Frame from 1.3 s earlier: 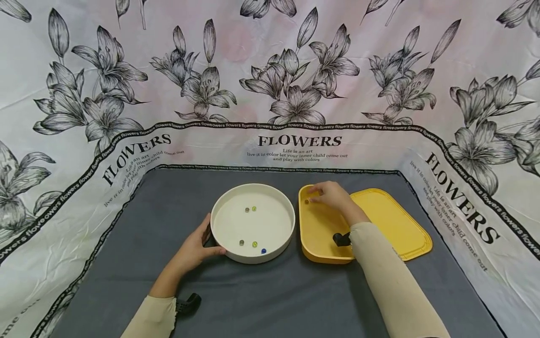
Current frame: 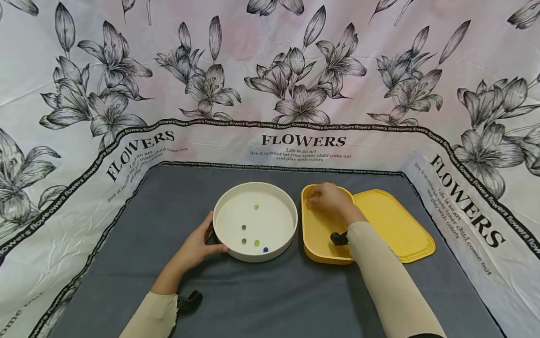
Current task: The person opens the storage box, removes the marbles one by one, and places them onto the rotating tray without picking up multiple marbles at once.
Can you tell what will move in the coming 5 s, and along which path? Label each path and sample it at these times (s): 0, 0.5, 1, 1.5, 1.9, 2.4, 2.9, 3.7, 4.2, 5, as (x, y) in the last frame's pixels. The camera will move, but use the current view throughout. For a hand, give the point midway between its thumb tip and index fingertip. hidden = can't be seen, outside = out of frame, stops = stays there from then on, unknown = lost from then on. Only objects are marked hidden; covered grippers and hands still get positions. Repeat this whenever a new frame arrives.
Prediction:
brownish glass marble: (309, 200) (307, 197) (304, 194) (296, 194) (287, 195) (275, 194) (260, 194) (248, 195) (249, 214) (249, 214)
right hand: (313, 201) (312, 193) (307, 194) (298, 193) (291, 193) (280, 193) (268, 191) (258, 191) (259, 190) (282, 179)

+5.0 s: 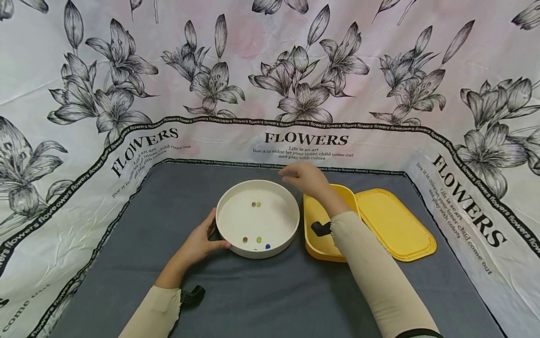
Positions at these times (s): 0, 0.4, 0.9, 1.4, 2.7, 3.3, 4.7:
brown glass marble: (328, 199) (328, 199) (328, 199) (328, 199) (328, 200) hidden (303, 192)
right hand: (284, 177) (298, 177) (320, 173) (331, 178) (332, 198) (330, 200) (305, 191)

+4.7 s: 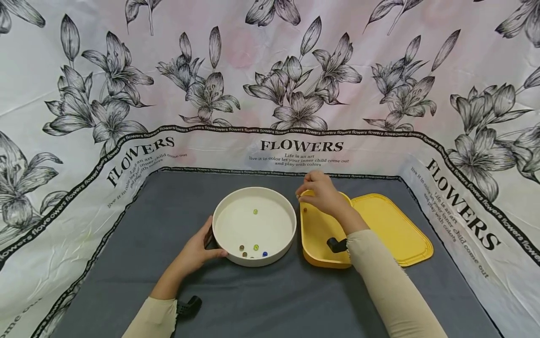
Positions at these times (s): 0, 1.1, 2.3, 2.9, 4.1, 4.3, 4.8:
brown glass marble: (299, 198) (273, 206) (254, 238) stops
reddish glass marble: (305, 209) (305, 209) (305, 209) (305, 209) (311, 218) stops
right hand: (301, 197) (277, 204) (279, 202) (304, 201) (311, 218) stops

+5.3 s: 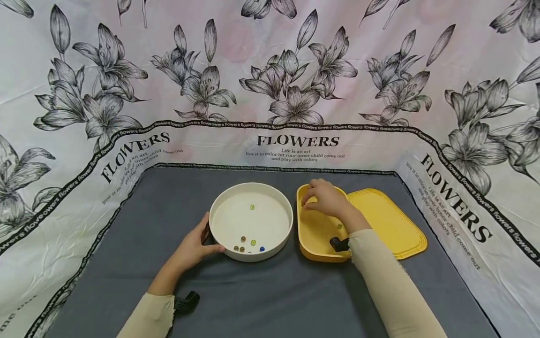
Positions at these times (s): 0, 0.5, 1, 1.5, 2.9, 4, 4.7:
reddish glass marble: (303, 207) (298, 204) (287, 199) (275, 197) (235, 241) stops
right hand: (306, 207) (301, 203) (291, 201) (279, 199) (297, 196) (342, 220) (344, 224)

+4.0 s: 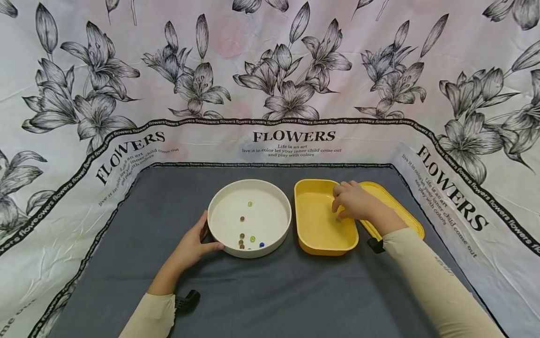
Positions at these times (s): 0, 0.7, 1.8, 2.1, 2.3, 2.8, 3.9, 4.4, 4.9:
green glass marble: (338, 219) (338, 221) (326, 203) (318, 201) (312, 199) (301, 196) (265, 194) (250, 193) (242, 197)
right hand: (339, 216) (341, 220) (329, 205) (321, 203) (317, 200) (306, 198) (274, 195) (262, 192) (254, 196)

